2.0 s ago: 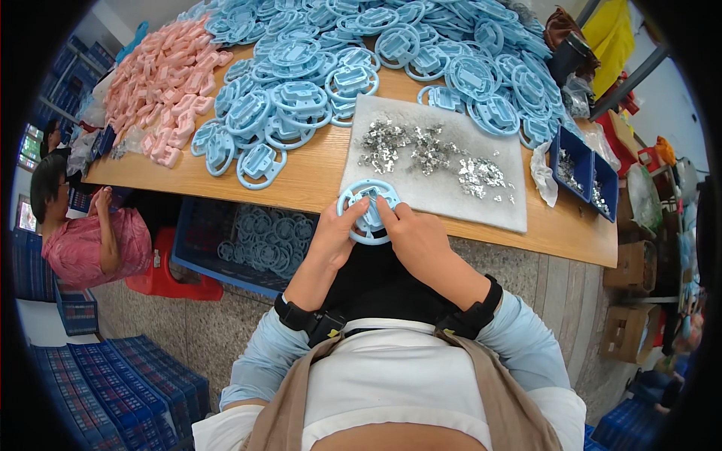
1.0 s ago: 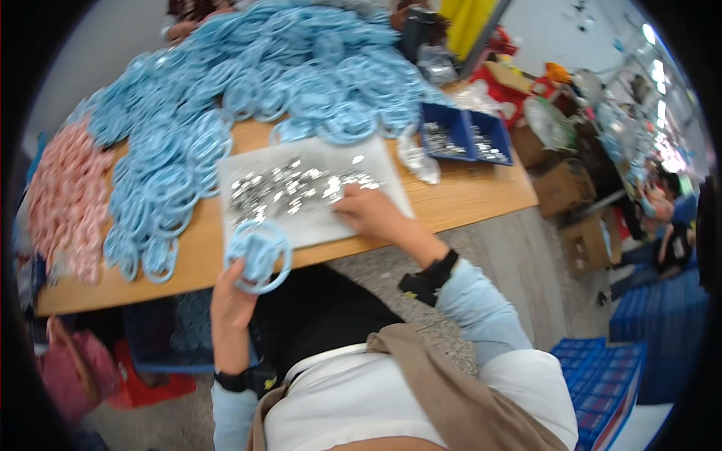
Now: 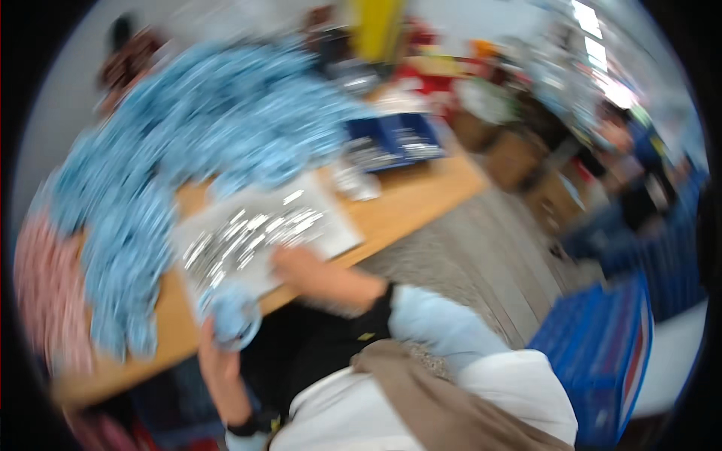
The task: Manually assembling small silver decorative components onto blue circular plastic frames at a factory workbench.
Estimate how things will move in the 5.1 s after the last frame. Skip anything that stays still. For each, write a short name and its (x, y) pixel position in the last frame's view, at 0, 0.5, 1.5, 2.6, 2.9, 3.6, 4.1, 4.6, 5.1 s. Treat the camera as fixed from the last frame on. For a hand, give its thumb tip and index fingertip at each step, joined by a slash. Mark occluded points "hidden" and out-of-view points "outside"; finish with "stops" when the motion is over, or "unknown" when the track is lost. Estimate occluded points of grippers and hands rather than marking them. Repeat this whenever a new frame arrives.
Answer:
blue circular plastic frame: (230, 316) (228, 299) (236, 311) (240, 311) (239, 312) (227, 307) (226, 282) (213, 287) (228, 281)
thin metal hand tool: (268, 257) (267, 260) hidden hidden hidden hidden hidden hidden (208, 240)
left hand: (211, 314)/(219, 299) (209, 300)/(217, 281) (219, 311)/(220, 297) (226, 311)/(223, 298) (224, 309)/(221, 299) (208, 302)/(213, 291) (200, 280)/(207, 269) (188, 286)/(195, 275) (201, 277)/(210, 265)
right hand: (281, 272)/(282, 268) (278, 272)/(280, 264) (274, 205)/(276, 198) (263, 91)/(268, 84) (268, 85)/(275, 79) (259, 96)/(263, 92) (246, 165)/(248, 159) (234, 148)/(237, 142) (221, 256)/(218, 251)

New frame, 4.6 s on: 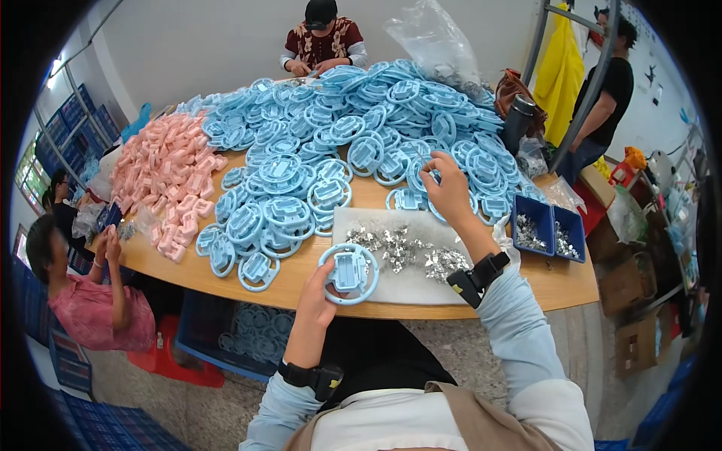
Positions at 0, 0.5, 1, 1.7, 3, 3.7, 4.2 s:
blue circular plastic frame: (349, 274) (370, 277) (367, 285) (362, 298) (345, 304) stops
thin metal hand tool: hidden (376, 237) (362, 257) (343, 289) hidden hidden hidden
left hand: (328, 261)/(338, 257) (350, 261)/(360, 257) (349, 268)/(361, 262) (349, 282)/(359, 279) (330, 290)/(340, 287) stops
right hand: (422, 176)/(426, 172) (381, 255)/(380, 250) (371, 267)/(373, 261) (372, 291)/(365, 281) (370, 317)/(354, 294) (369, 317)/(352, 293) (360, 319)/(347, 294)

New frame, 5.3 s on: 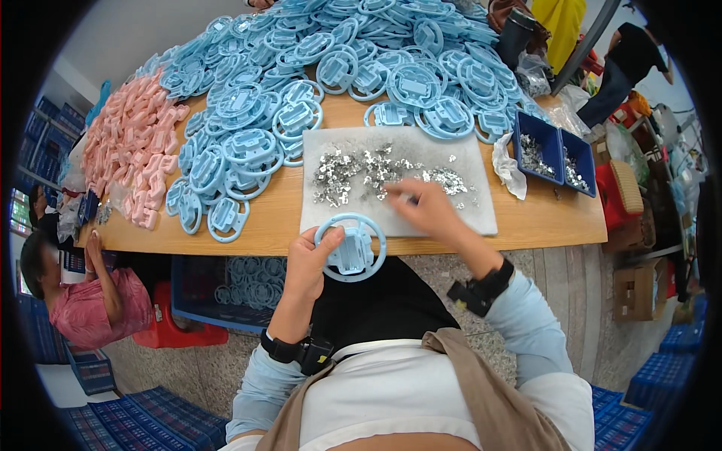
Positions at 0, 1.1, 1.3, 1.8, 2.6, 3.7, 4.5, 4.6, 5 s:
blue circular plastic frame: (351, 247) (339, 235) (358, 224) (360, 228) (375, 240) (359, 241) (356, 245) (355, 241) (350, 238)
thin metal hand tool: hidden (388, 136) (370, 193) (365, 217) (396, 196) (374, 220) (357, 241) (348, 244) (316, 253)
left hand: (338, 229)/(342, 229) (321, 216)/(328, 213) (342, 203)/(347, 199) (352, 204)/(354, 199) (370, 215)/(373, 210) (349, 210)/(355, 208) (348, 216)/(350, 209) (344, 214)/(348, 208) (335, 225)/(344, 216)
right hand: (393, 197)/(387, 185) (382, 158)/(384, 153) (370, 196)/(371, 188) (373, 218)/(370, 207) (379, 208)/(377, 199) (373, 226)/(366, 214) (370, 240)/(366, 218) (368, 234)/(366, 210) (359, 227)/(357, 202)

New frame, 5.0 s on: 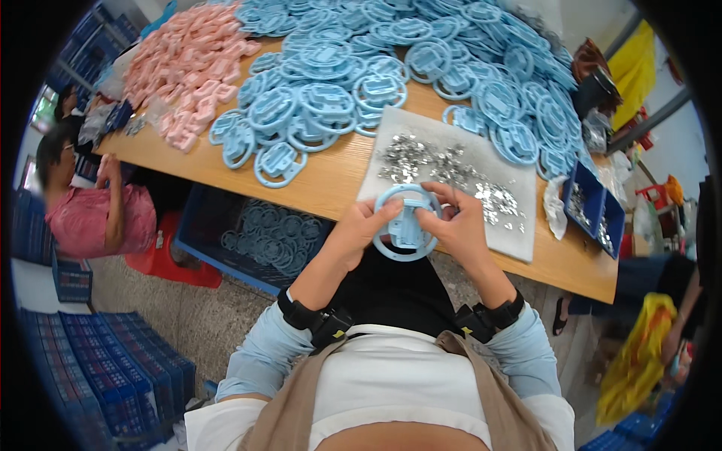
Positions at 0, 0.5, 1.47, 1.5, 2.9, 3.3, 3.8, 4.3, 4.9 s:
blue circular plastic frame: (406, 222) (293, 252) hidden hidden hidden hidden hidden hidden hidden
blue circular plastic frame: (280, 163) (280, 163) (328, 224) (332, 222) (362, 220) (367, 217) (366, 216) (368, 213) (408, 229)
thin metal hand tool: (366, 227) (323, 226) (419, 184) (419, 185) (373, 200) (376, 181) hidden hidden (491, 184)
left hand: (398, 205)/(403, 199) (277, 236)/(285, 232) (318, 222)/(323, 207) (324, 221)/(328, 205) (361, 198)/(364, 194) (367, 207)/(369, 197) (365, 208)/(367, 198) (360, 205)/(362, 193) (398, 210)/(405, 209)
right hand: (420, 214)/(422, 191) (322, 240)/(318, 216) (415, 190)/(419, 187) (415, 190)/(418, 186) (376, 211)/(372, 199) (382, 201)/(380, 183) (397, 238)/(381, 206) (396, 231)/(395, 197) (479, 197)/(478, 190)

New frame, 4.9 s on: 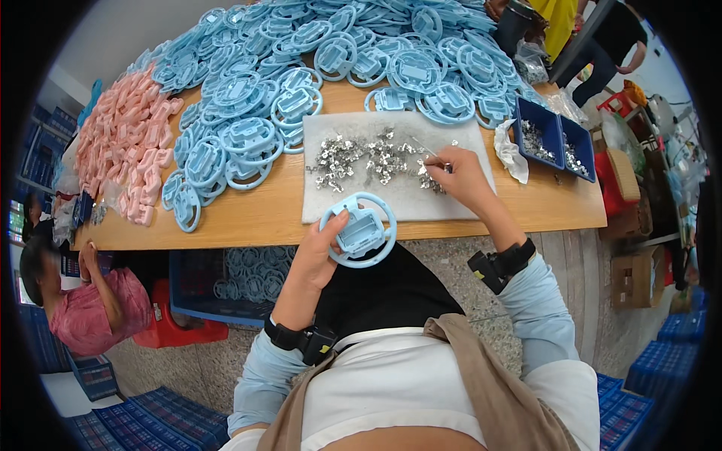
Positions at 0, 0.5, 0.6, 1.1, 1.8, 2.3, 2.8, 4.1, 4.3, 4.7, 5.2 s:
blue circular plastic frame: (359, 230) (356, 219) (356, 220) (362, 217) (362, 216) (357, 214) (355, 214) (346, 236) (343, 236) (338, 228) (348, 223)
thin metal hand tool: (432, 154) (415, 146) (411, 144) (386, 181) (354, 205) hidden hidden (371, 205) (371, 208) (363, 201) (352, 192)
left hand: (344, 215)/(353, 211) (349, 213)/(343, 205) (352, 214)/(342, 202) (354, 210)/(349, 199) (356, 206)/(352, 197) (342, 200)/(347, 195) (343, 200)/(347, 196) (328, 216)/(339, 213) (330, 215)/(338, 212) (325, 209)/(331, 206) (334, 201)/(341, 198)
right hand: (425, 172)/(422, 165) (417, 164)/(422, 160) (410, 167)/(414, 164) (367, 197)/(367, 190) (373, 210)/(367, 194) (384, 228)/(369, 199) (382, 231)/(366, 202) (373, 226)/(364, 201) (374, 225)/(365, 208) (367, 179)/(369, 178) (359, 206)/(358, 197)

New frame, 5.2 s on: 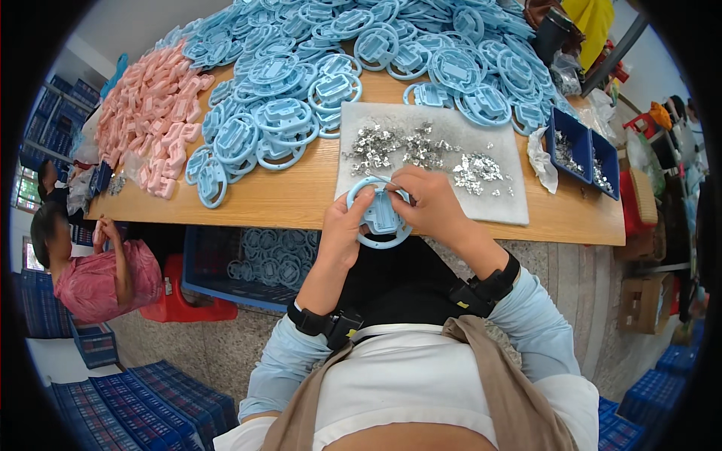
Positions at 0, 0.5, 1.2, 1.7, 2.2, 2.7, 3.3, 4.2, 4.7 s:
blue circular plastic frame: (380, 213) (379, 218) (378, 220) (337, 254) hidden hidden hidden hidden hidden
blue circular plastic frame: (212, 184) (212, 184) (212, 184) (212, 184) (212, 184) (206, 185) (374, 210) stops
thin metal hand tool: (388, 183) (374, 196) (404, 181) (344, 223) (388, 204) (382, 176) (412, 177) (371, 182) (376, 177)
left hand: (368, 190)/(374, 188) (370, 195)/(376, 195) (369, 197)/(375, 196) (321, 235)/(331, 229) (214, 201)/(182, 186) (216, 193)/(197, 172) (386, 225)/(368, 179) (375, 231)/(365, 189) (374, 233)/(366, 185)
right hand: (394, 197)/(394, 188) (392, 206)/(390, 198) (388, 206)/(389, 185) (343, 252)/(338, 224) (383, 224)/(382, 217) (386, 182)/(392, 181) (409, 185)/(412, 177) (380, 196)/(377, 188) (379, 193)/(378, 188)

